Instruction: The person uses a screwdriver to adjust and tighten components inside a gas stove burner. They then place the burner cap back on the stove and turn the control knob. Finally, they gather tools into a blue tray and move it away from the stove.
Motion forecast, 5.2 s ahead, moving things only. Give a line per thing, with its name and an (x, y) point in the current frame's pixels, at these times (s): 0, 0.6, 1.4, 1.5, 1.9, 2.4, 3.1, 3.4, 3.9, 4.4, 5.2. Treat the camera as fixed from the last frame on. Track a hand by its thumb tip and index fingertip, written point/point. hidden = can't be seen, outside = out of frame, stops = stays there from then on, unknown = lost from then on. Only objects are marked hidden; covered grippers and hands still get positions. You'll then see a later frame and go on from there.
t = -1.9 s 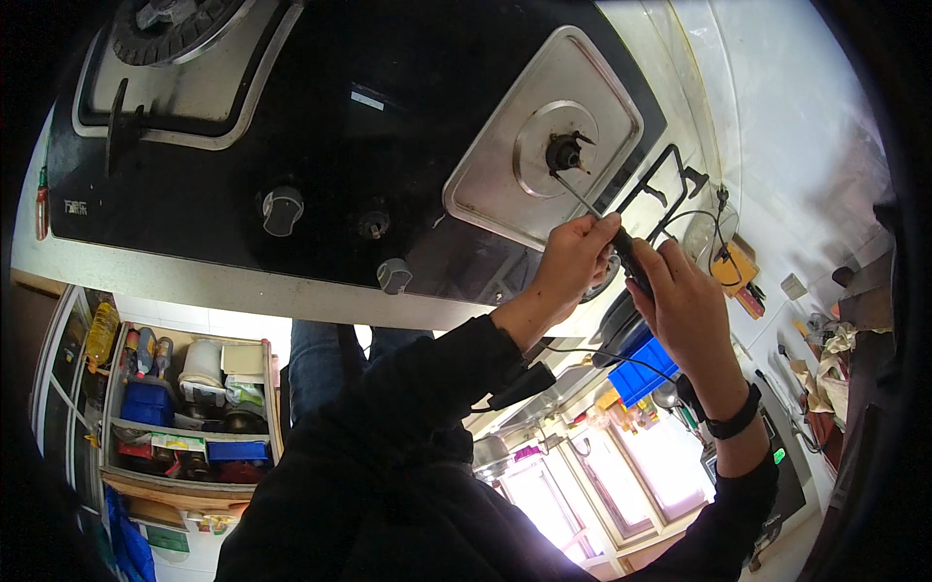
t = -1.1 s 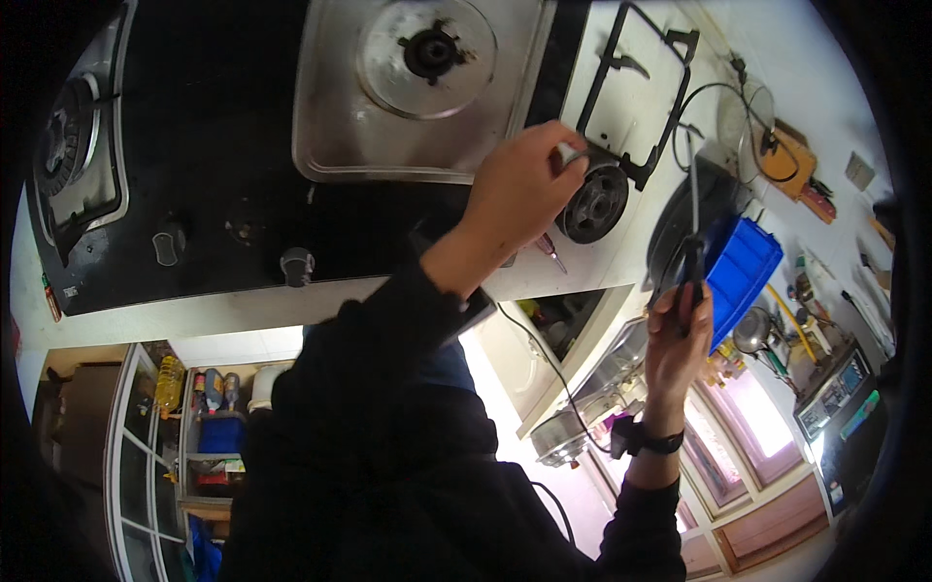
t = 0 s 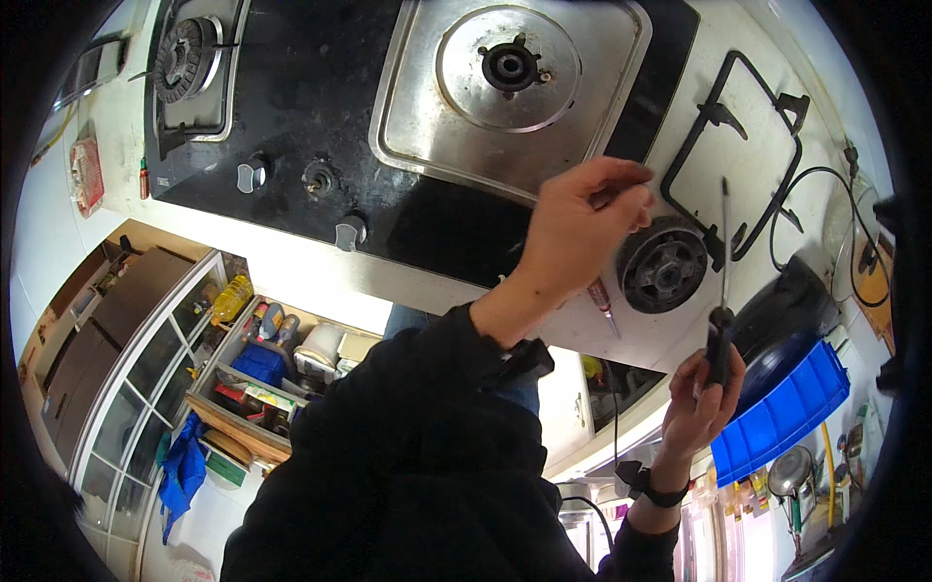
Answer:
long screwdriver with black and red handle: (722, 306) (638, 269) (641, 249) (643, 247) (664, 242) (728, 158) (693, 106) (685, 86) (690, 81) (740, 172) (730, 162)
small screw: hidden (558, 127) (562, 114) (564, 112) (589, 117) (618, 67) (574, 68) (567, 68) (577, 67) hidden hidden
left hand: (641, 188)/(644, 177) (524, 123)/(551, 111) (535, 113)/(560, 100) (538, 114)/(562, 100) (562, 113)/(588, 104) (598, 70)/(618, 58) (573, 82)/(580, 59) (571, 83)/(576, 58) (582, 85)/(595, 65) (537, 56)/(540, 32) (557, 29)/(552, 14)
right hand: (713, 379)/(719, 342) (649, 351)/(677, 306) (653, 337)/(682, 291) (656, 334)/(684, 289) (668, 324)/(707, 285) (762, 254)/(785, 202) (769, 194)/(753, 114) (771, 161)/(738, 75) (780, 159)/(747, 70) (767, 259)/(796, 212) (746, 249)/(778, 209)

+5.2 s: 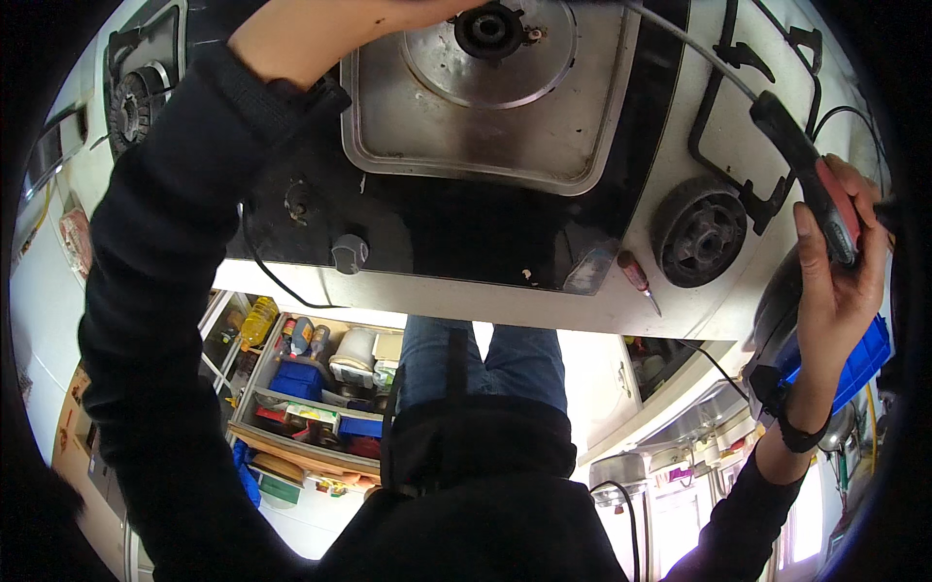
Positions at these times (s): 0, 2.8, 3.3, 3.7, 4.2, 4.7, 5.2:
long screwdriver with black and red handle: (767, 112) hidden (703, 32) (628, 0) outside outside outside
left hand: outside (500, 10)/outside (512, 15)/outside (510, 14)/(490, 2) (523, 10)/outside (525, 14)/outside (529, 16)/(500, 4)

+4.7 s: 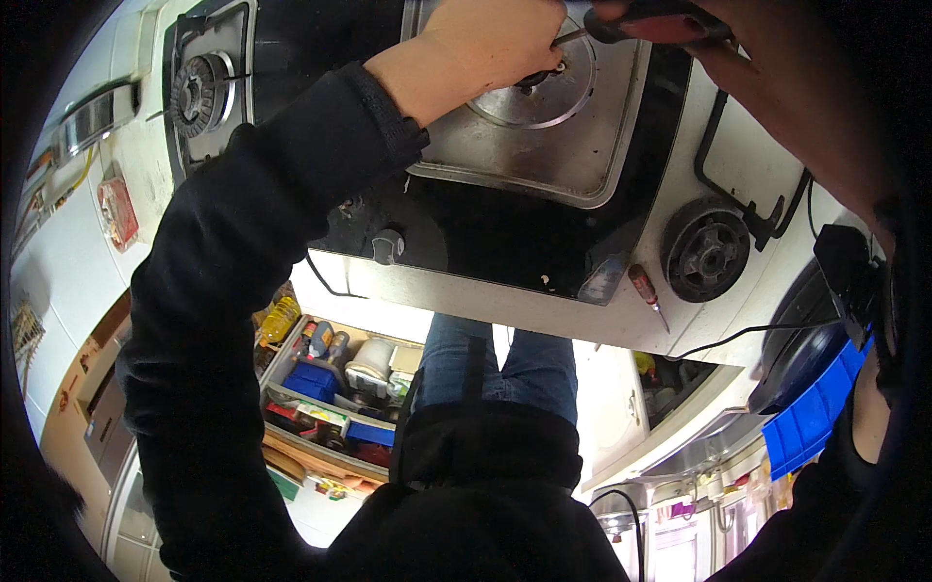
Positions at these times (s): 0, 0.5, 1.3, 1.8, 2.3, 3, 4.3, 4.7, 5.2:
long screwdriver with black and red handle: (619, 22) (606, 14) (576, 14) (584, 10) outside outside (606, 0) outside (619, 3)
left hand: (553, 48)/(544, 30) (556, 50)/(533, 38) (595, 46)/(592, 12) (615, 54)/outside (603, 55)/outside (634, 44)/outside (594, 53)/outside (603, 62)/(619, 3) (598, 41)/outside
right hand: (661, 64)/(659, 26) (664, 59)/(668, 23) (648, 52)/(662, 20) (660, 42)/(682, 13) (655, 37)/(685, 13) (675, 13)/(718, 0) (671, 10)/(738, 21) outside (655, 27)/(732, 23)

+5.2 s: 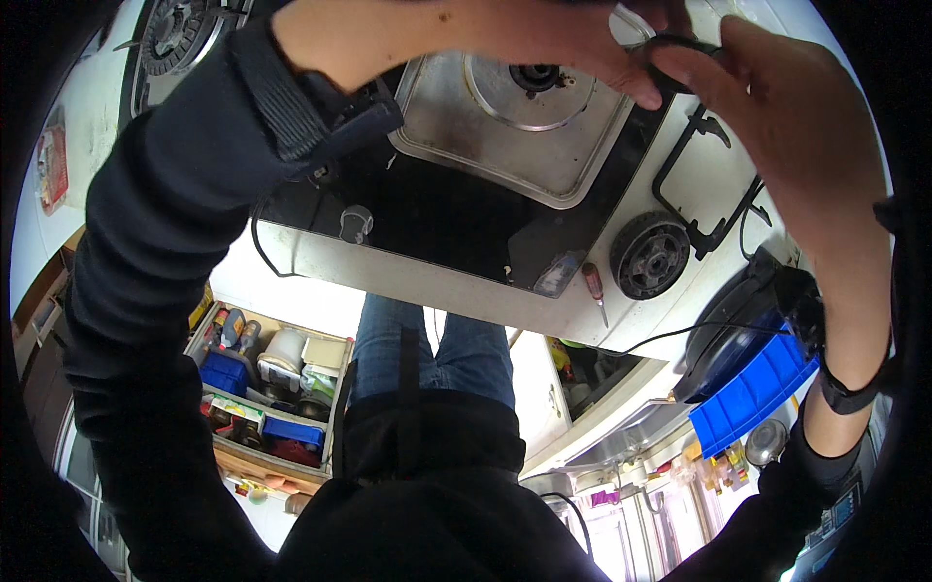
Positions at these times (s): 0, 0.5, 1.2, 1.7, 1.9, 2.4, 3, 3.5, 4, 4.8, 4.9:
long screwdriver with black and red handle: (663, 55) (656, 50) (668, 53) (645, 54) (623, 53) (637, 58) (766, 220) (654, 331) (674, 315) stops
round metal burner base with spokes: (650, 256) (650, 256) (650, 256) (650, 256) (650, 256) (650, 256) (650, 256) (650, 256) (650, 256) (651, 265) (654, 289)
left hand: (643, 81)/(670, 36) (653, 91)/(671, 54) (635, 85)/(650, 39) (410, 118)/(421, 51) (362, 221)/(361, 186) (404, 335)/(413, 299) (344, 305)/(351, 274) (345, 273)/(336, 248) (398, 317)/(394, 297) (420, 340)/(420, 323) (427, 339)/(430, 323)
right hand: (684, 82)/(737, 94) (681, 95)/(692, 51) (696, 92)/(679, 38) (720, 72)/(707, 13) (697, 85)/(675, 18) (709, 85)/(682, 28) (775, 292)/(800, 271) (633, 351)/(639, 346) (631, 306)/(670, 305) (644, 283)/(663, 267) (669, 304)/(663, 273)

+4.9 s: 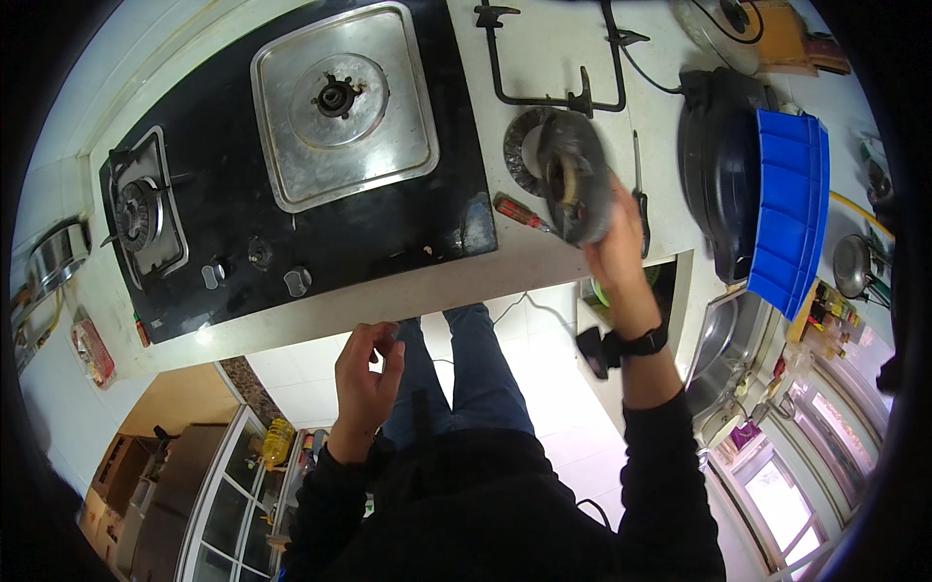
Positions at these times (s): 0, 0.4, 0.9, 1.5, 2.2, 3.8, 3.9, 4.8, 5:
round metal burner base with spokes: (574, 178) (537, 227) (404, 238) (379, 259) (379, 227) (340, 98) stops
left hand: (398, 346)/(393, 331) (402, 335)/(395, 321) (366, 275)/(356, 260) (330, 281)/(328, 266) (329, 259)/(325, 243) (303, 122)/(295, 119) (304, 126)/(296, 122) (301, 121)/(299, 85) (300, 120)/(297, 83)
right hand: (598, 180)/(577, 160) (542, 238)/(529, 216) (417, 258)/(415, 217) (423, 246)/(427, 238) (437, 237)/(437, 203) (396, 95)/(393, 64) stops

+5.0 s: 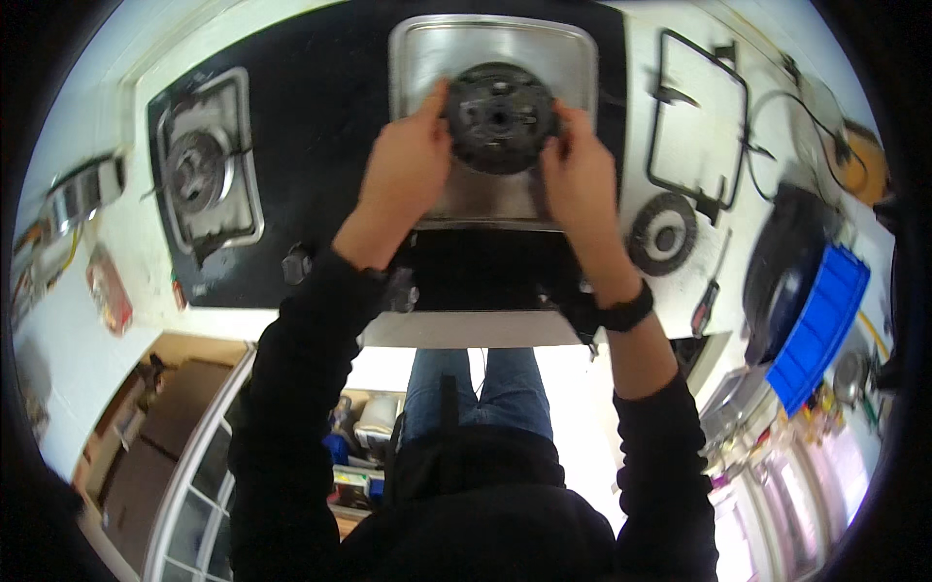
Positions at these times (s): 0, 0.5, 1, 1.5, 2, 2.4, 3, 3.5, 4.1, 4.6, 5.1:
dark grooved burner ring cap: (663, 234) (663, 234) (647, 225) (657, 242) (682, 254) (564, 220) (497, 121) (507, 115) (496, 116) stops
left hand: (440, 121)/(444, 76) (412, 138)/(410, 93) (512, 268)/(516, 235) (618, 248)/(614, 219) (656, 234)/(648, 210) (530, 216)/(511, 187) (457, 141)/(434, 131) (463, 110)/(439, 99) (449, 136)/(422, 92) (454, 132)/(439, 100) (456, 132)/(433, 84)
right hand: (552, 140)/(557, 105) (551, 203)/(568, 172) (670, 241)/(683, 241) (677, 262)/(693, 261) (696, 280)/(719, 282) (606, 224)/(620, 210) (547, 150)/(569, 129) (547, 108)/(564, 89) (596, 215)/(612, 192) (523, 165)/(562, 104) (545, 180)/(576, 126)

